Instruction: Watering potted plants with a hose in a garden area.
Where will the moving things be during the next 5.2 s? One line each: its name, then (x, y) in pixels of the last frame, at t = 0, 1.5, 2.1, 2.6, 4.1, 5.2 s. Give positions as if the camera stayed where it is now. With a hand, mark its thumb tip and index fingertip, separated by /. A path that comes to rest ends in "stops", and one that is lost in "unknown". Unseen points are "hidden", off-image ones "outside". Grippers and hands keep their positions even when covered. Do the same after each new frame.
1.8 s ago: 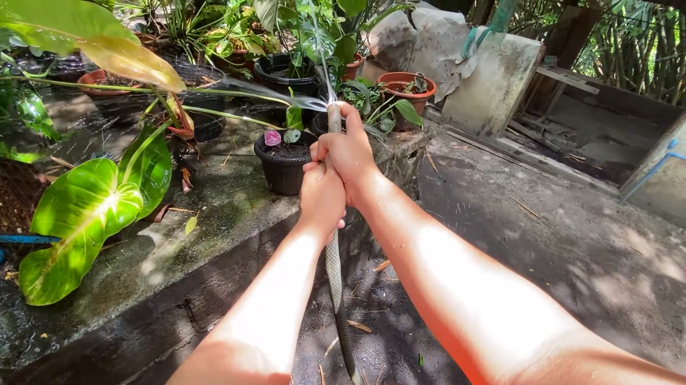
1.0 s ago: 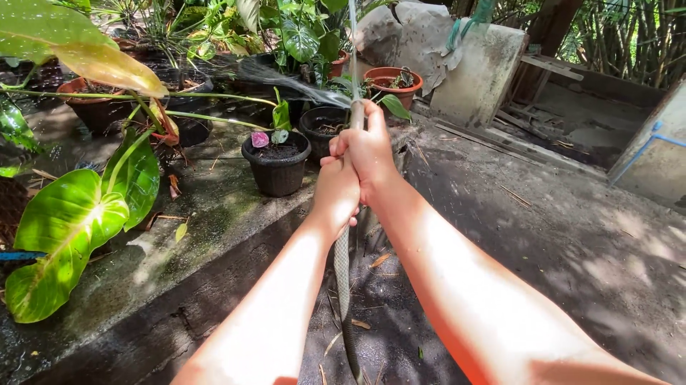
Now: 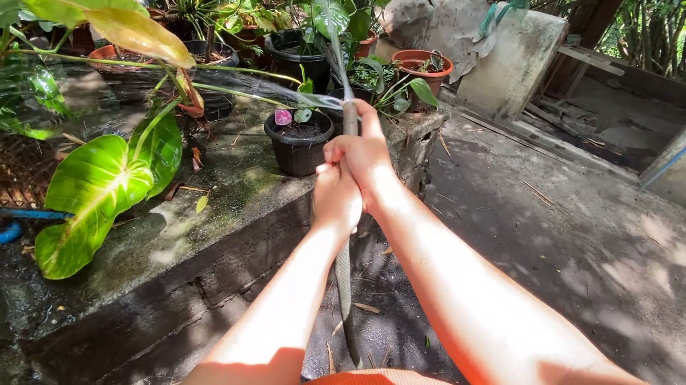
grey-green garden hose: (343, 257) (352, 256) (354, 259) (354, 258) (360, 250) (368, 250)
left hand: (344, 149)/(357, 162) (367, 152)/(382, 181) (365, 156)/(386, 182) (367, 155)/(383, 176) (374, 138)/(391, 175) (381, 140)/(396, 165)
right hand: (331, 150)/(341, 101) (359, 148)/(375, 103) (357, 154)/(373, 108) (357, 151)/(373, 105) (366, 136)/(379, 92) (374, 138)/(388, 91)

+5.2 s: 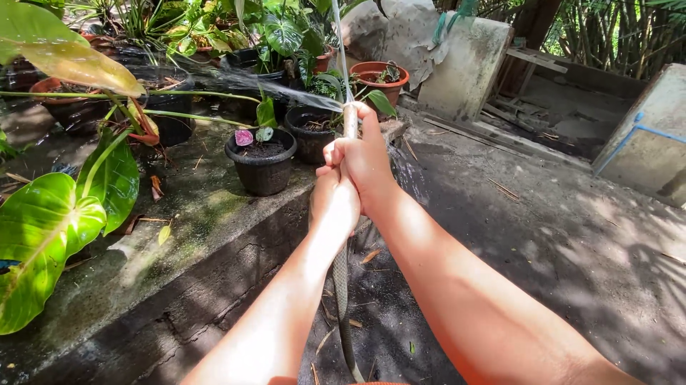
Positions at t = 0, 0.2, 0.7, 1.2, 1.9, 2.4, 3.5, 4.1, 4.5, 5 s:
grey-green garden hose: (341, 259) (341, 257) (342, 262) (342, 261) (341, 258) (339, 258) (338, 268) (340, 277) (348, 280) (332, 278)
left hand: (343, 151)/(361, 174) (346, 151)/(358, 166) (343, 154)/(360, 177) (343, 155)/(361, 179) (344, 152)/(362, 165) (344, 152)/(362, 167) (349, 163)/(363, 187) (356, 171)/(372, 200) (353, 172)/(365, 191) (305, 171)/(316, 180)
right hand: (337, 150)/(347, 104) (337, 148)/(349, 103) (332, 154)/(338, 111) (333, 154)/(340, 110) (333, 151)/(341, 102) (332, 149)/(338, 105) (340, 160)/(351, 118) (348, 168)/(362, 126) (344, 168)/(354, 128) (279, 176)/(267, 120)

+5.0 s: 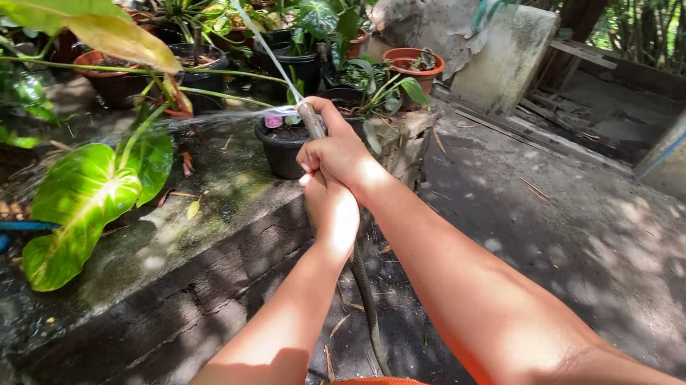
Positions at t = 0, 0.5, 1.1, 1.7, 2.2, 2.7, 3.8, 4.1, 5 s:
grey-green garden hose: (356, 260) (316, 264) (332, 262) (338, 260) (343, 260) (351, 261) (361, 258) stops
left hand: (334, 155)/(344, 165) (279, 160)/(288, 156) (325, 159)/(343, 175) (334, 157)/(344, 169) (342, 155)/(355, 175) (359, 151)/(374, 183) (353, 143)/(379, 174) (353, 145)/(376, 180) (354, 148)/(377, 182)
right hand: (309, 159)/(300, 103) (267, 160)/(255, 111) (310, 155)/(316, 109) (318, 150)/(323, 104) (328, 151)/(332, 106) (349, 148)/(357, 107) (358, 107)/(355, 107) stops

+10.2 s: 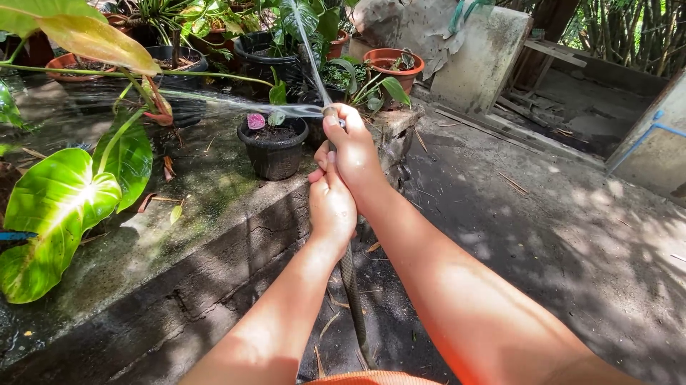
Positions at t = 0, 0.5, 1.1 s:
left hand: (329, 152)/(353, 180) (330, 152)/(355, 183) (315, 156)/(339, 170)
right hand: (327, 116)/(323, 113) (327, 114)/(322, 113) (303, 118)/(298, 118)

